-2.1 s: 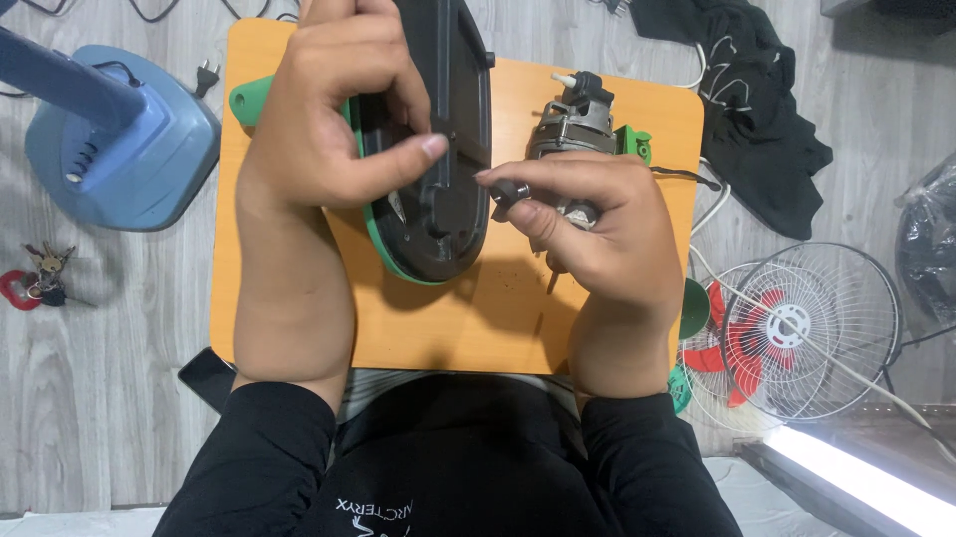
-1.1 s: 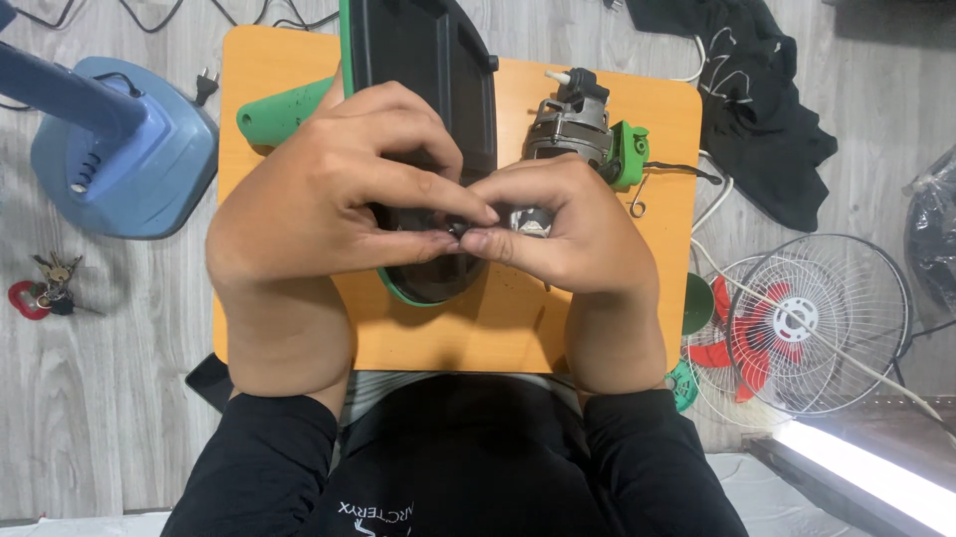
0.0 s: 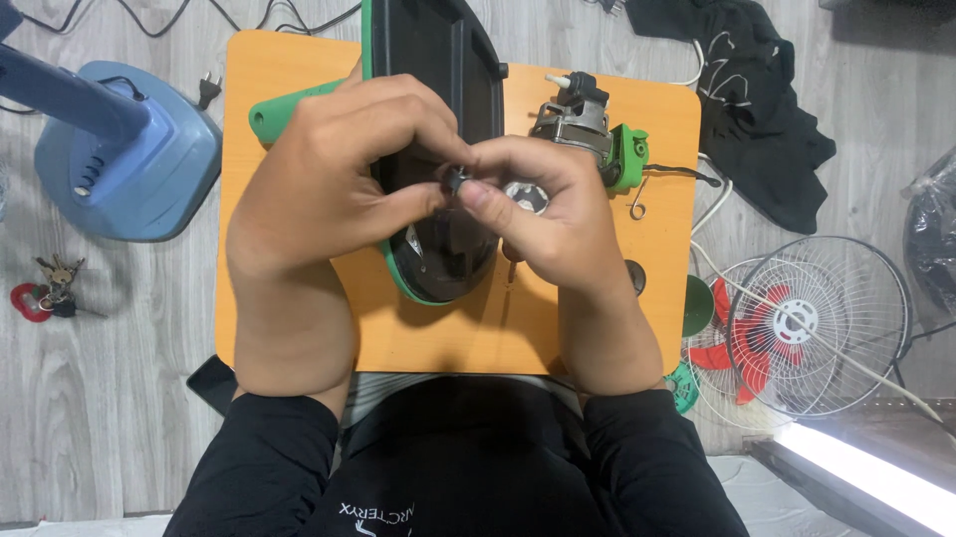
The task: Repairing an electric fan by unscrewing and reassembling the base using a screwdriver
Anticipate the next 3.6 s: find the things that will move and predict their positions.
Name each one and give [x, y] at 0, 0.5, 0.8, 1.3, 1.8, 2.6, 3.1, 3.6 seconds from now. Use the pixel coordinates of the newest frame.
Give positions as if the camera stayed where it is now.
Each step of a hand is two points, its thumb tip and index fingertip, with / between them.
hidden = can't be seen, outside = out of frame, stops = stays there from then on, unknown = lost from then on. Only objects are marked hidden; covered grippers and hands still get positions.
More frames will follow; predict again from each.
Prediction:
green and black fan base: [436, 142] [438, 143] [440, 143] [436, 145] [436, 153] [431, 163] [414, 180] [443, 232]
screwdriver with stars-and-stripes handle: [521, 206] [536, 204] [542, 205] [556, 223] [685, 282] [680, 226] [768, 324] [733, 236]
small black rubber foot: [454, 180] [466, 186] [468, 193] [479, 212] [613, 253] [599, 226] stops
left hand: [444, 196]/[448, 163] [450, 194]/[478, 170] [453, 202]/[480, 183] [463, 218]/[480, 208] [471, 223]/[492, 163] [419, 139]/[441, 78] [377, 115]/[380, 19] [404, 185]/[402, 145]
right hand: [466, 196]/[452, 176] [476, 199]/[470, 180] [477, 206]/[475, 183] [487, 230]/[481, 202] [608, 274]/[608, 230] [629, 232]/[655, 203] [949, 381]/[933, 366] outside/[938, 278]

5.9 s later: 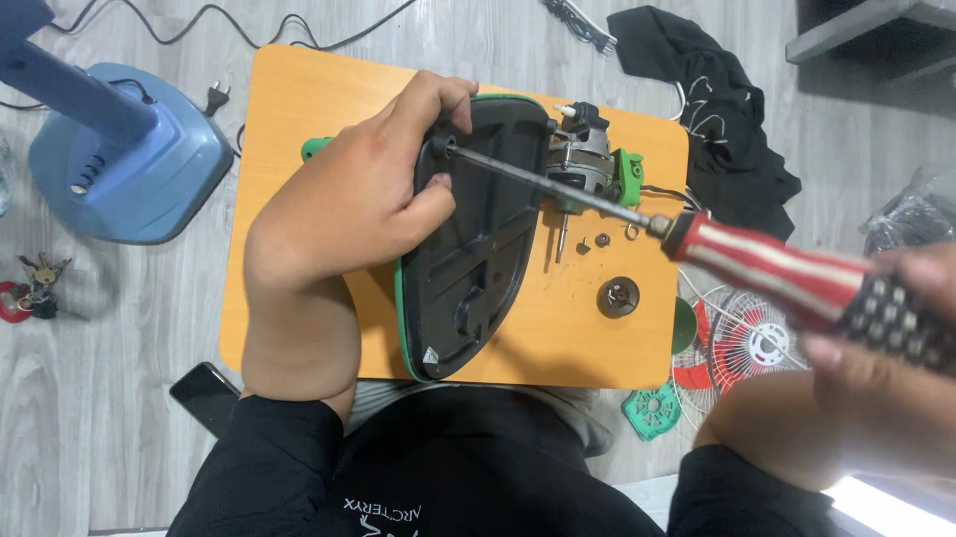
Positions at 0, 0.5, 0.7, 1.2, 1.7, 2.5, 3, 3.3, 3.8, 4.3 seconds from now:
screwdriver with stars-and-stripes handle: [680, 236] [650, 274] [674, 231] [682, 207] [661, 247] [665, 242] [647, 247] [653, 244] [657, 242] [643, 265]
left hand: [431, 182]/[460, 117] [429, 182]/[457, 112] [425, 175]/[453, 102] [428, 171]/[458, 99] [439, 174]/[464, 102] [431, 173]/[451, 108] [415, 180]/[429, 117] stops
right hand: [810, 340]/[873, 292] [892, 414]/[846, 403] [848, 296]/[843, 255] [811, 309]/[848, 255] [876, 388]/[840, 359] [783, 359]/[874, 363] [845, 378]/[901, 311] [835, 421]/[918, 308] [802, 392]/[921, 383] [853, 417]/[859, 313]

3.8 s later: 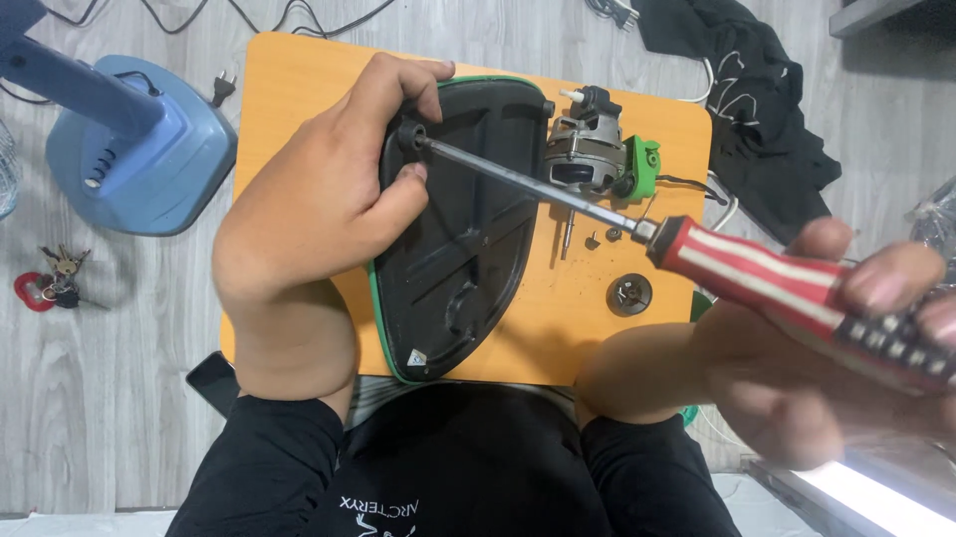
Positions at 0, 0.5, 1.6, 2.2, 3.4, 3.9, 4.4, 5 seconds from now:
green and black fan base: [454, 224] [456, 225] [464, 225] [466, 224] [470, 230] [475, 227] [479, 225] [476, 236]
screwdriver with stars-and-stripes handle: [669, 242] [654, 265] [644, 295] [654, 283] [693, 221] [711, 191] [692, 220] [696, 193]
left hand: [407, 178]/[426, 110] [411, 180]/[427, 113] [420, 179]/[436, 109] [421, 179]/[438, 102] [433, 178]/[455, 99] [434, 172]/[455, 97] [438, 164]/[459, 95] [436, 171]/[463, 98]
right hand: [825, 406]/outside [881, 437]/[894, 321] [819, 496]/[881, 439] [859, 533]/[919, 357] [887, 329]/[917, 210] [921, 314]/[917, 186] [832, 397]/[888, 362] [853, 214]/[899, 196]

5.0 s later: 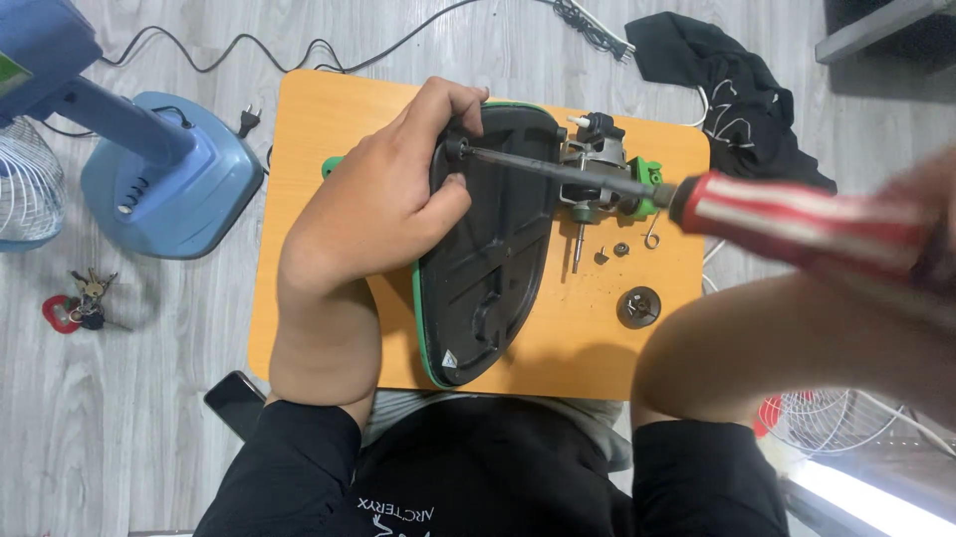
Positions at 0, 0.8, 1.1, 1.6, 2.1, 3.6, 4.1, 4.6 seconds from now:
screwdriver with stars-and-stripes handle: [687, 203] [693, 240] [672, 278] [699, 192] [690, 263] [690, 262] [673, 305] [672, 244]
left hand: [448, 182]/[472, 116] [447, 186]/[472, 119] [443, 192]/[468, 119] [447, 201]/[468, 136] [448, 202]/[476, 129] [453, 209]/[475, 145] [450, 208]/[479, 142] [443, 200]/[477, 128]
right hand: [833, 218]/[873, 200] [951, 399]/[903, 259] [840, 356]/[908, 400] [811, 240]/[846, 267] [857, 286]/[886, 361] [820, 338]/[925, 339] [866, 527]/[903, 385] [854, 292]/[774, 283]

